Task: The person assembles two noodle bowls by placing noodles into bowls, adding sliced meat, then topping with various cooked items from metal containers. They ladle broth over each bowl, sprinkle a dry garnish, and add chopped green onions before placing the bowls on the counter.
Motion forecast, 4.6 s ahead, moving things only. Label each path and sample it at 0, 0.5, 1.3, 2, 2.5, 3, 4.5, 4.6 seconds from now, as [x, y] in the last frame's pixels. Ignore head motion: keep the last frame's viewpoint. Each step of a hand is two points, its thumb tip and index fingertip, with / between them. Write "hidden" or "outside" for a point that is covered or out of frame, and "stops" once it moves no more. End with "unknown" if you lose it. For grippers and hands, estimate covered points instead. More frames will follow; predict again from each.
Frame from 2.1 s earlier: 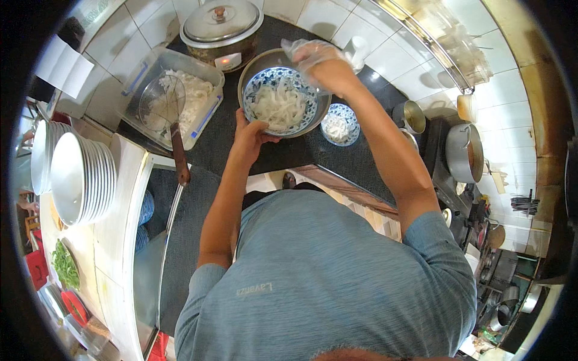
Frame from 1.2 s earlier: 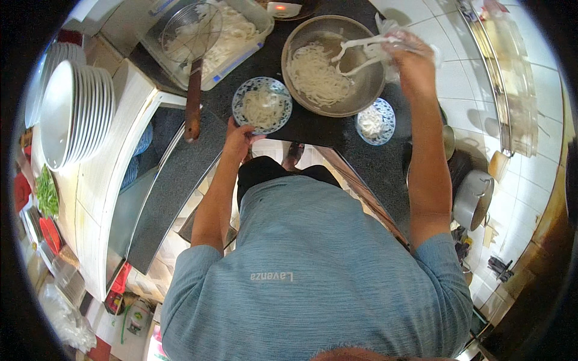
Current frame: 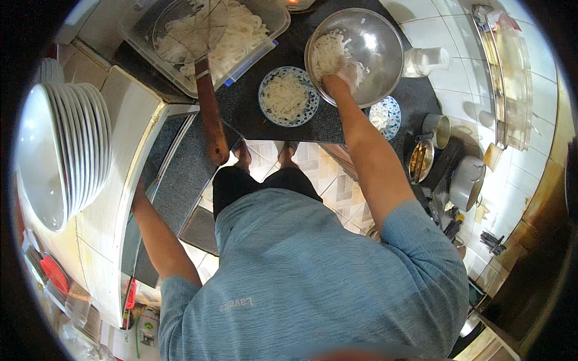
blue patterned bowl: hidden hidden [465, 145] [365, 142] [354, 133] [384, 135] hidden hidden
handful of white noodles: [332, 56] [360, 61] [443, 55] [328, 135] [323, 129] [328, 114] hidden hidden
left hand: [113, 166]/[111, 162] [124, 177]/[123, 170] [339, 80]/[320, 39] [317, 149]/[306, 120] [316, 150]/[303, 126] [325, 132]/[308, 113] [236, 297]/[235, 292] [236, 295]/[235, 290]
right hand: [321, 87]/[325, 84] [376, 54]/[384, 45] [471, 39]/[466, 35] [362, 71]/[360, 59] [366, 30]/[366, 15] [363, 58]/[368, 37] [154, 277]/[152, 273] [153, 280]/[151, 277]

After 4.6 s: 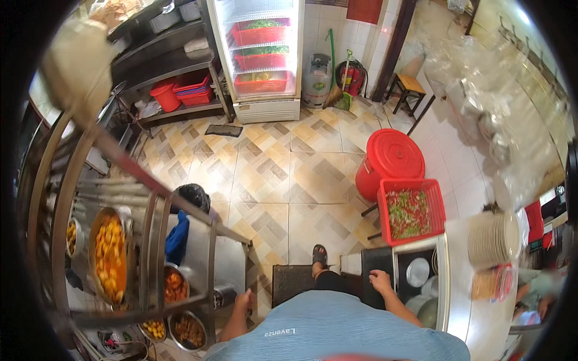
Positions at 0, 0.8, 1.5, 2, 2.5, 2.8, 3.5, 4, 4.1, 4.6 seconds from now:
plastic bag of sliced meat: hidden outside outside outside outside outside [207, 71] [263, 107] [298, 128] [353, 282]
glass refrigerator door: [259, 49] [259, 49] [270, 28] [279, 15] [310, 17] [307, 16] [255, 18] [272, 63] hidden hidden
left hand: [249, 287]/[253, 290] [207, 86]/[211, 90] [215, 13]/[214, 11] outside outside outside [224, 61]/[222, 65] [268, 98]/[263, 99] [294, 119]/[288, 118] [350, 281]/[348, 281]
right hand: [371, 276]/[372, 273] [324, 137]/[328, 138] [247, 41]/[251, 41] [197, 6]/outside [226, 6]/outside [231, 6]/outside [209, 34]/[214, 30] [309, 106]/[315, 109] [330, 135]/[337, 138] [345, 274]/[357, 282]

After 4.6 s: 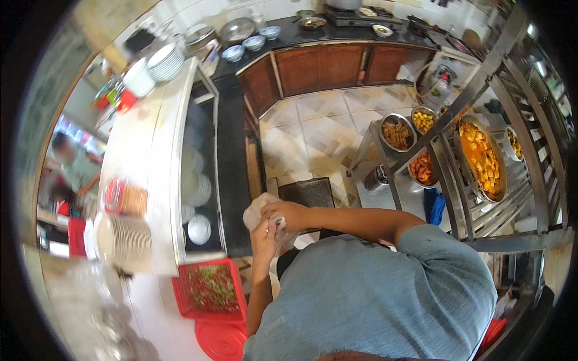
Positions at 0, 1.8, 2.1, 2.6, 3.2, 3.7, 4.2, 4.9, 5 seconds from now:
plastic bag of sliced meat: [268, 221] [297, 33] [295, 33] [294, 27] [293, 27] [294, 28] [297, 38] stops
metal tongs: hidden [313, 18] [313, 23] [308, 10] [296, 21] [297, 23] [293, 13] [297, 24] [295, 16]
left hand: [273, 223]/[275, 222] [291, 31]/[292, 29] [279, 26]/[281, 23] [283, 22]/[283, 18] [284, 23]/[283, 20] [284, 23]/[282, 21] [280, 37]/[279, 38] [282, 30]/[281, 34] [281, 32]/[280, 35]
right hand: [278, 228]/[265, 222] [308, 25]/[310, 26] [316, 29]/[319, 27] [316, 12]/[317, 13] [306, 21]/[307, 23] [306, 22]/[306, 23] [301, 11]/[301, 14] [306, 20]/[306, 22] [303, 13]/[302, 14]

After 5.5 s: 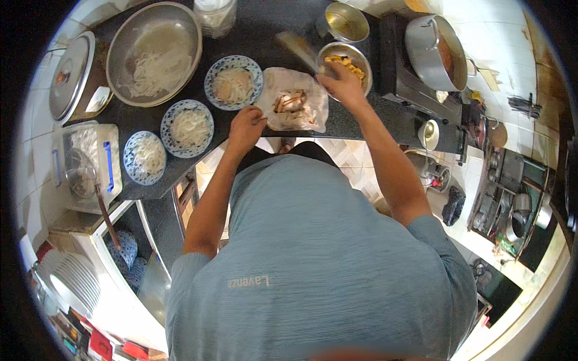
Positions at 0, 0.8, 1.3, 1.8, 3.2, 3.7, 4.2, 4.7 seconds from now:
plastic bag of sliced meat: [294, 100] [307, 112] [312, 227] [266, 321] outside outside [244, 357] [261, 357]
metal tongs: [305, 54] [358, 95] [358, 95] [358, 95] hidden hidden hidden hidden
left hand: [266, 122]/[260, 116] [318, 104]/[312, 102] [320, 212]/[301, 202] [248, 307]/[243, 306] outside outside [246, 358]/[244, 358] [265, 358]/[264, 356]
right hand: [320, 79]/[329, 63] [324, 115]/[328, 118] [312, 211]/[312, 213] [271, 334]/[268, 337] outside outside outside outside

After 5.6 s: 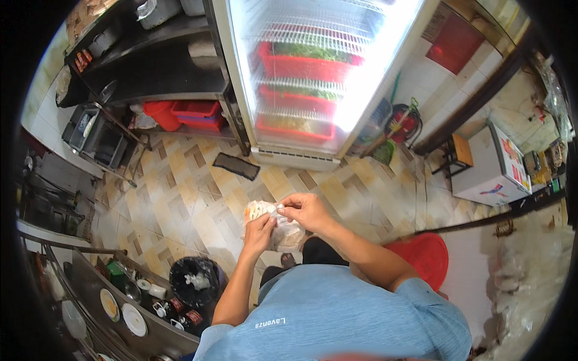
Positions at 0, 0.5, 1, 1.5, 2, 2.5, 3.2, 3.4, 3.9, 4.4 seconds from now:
plastic bag of sliced meat: [277, 227] [203, 142] [192, 100] [223, 42] outside hidden hidden hidden hidden hidden
glass refrigerator door: [307, 72] [307, 72] [323, 37] [426, 116] [435, 175] [332, 23] hidden hidden hidden hidden
left hand: [272, 217]/[274, 227] [183, 133]/[188, 141] [184, 92]/[182, 100] [239, 17]/[235, 26] outside [263, 9]/[268, 5] [352, 270]/[355, 265] [354, 283]/[356, 277] outside outside
right hand: [279, 211]/[278, 207] [218, 79]/[216, 75] [222, 78]/[226, 77] [218, 138]/[239, 139] [231, 156]/[247, 157] [227, 139]/[238, 116] [355, 322]/[360, 322] outside outside outside

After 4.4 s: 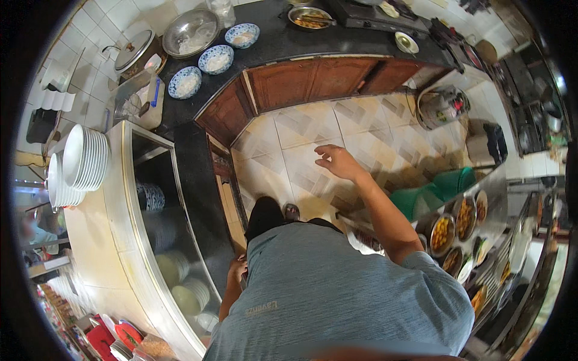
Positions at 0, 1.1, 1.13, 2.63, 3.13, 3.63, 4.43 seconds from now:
blue patterned bowl: [242, 35] [248, 38] [251, 37] [288, 29] stops
metal tongs: [315, 18] outside outside outside outside outside outside
left hand: [248, 259]/[246, 257] [247, 58]/[245, 58] [251, 58]/[248, 58] [276, 25]/[268, 19] [262, 22]/[254, 23] [251, 55]/[246, 57] [241, 83]/[240, 88]
right hand: [319, 164]/[318, 153] [328, 26]/[333, 26] [330, 25]/[335, 25] [330, 23]/[334, 22] [314, 31]/[318, 32] [323, 18]/[329, 22] [320, 21]/[326, 24]

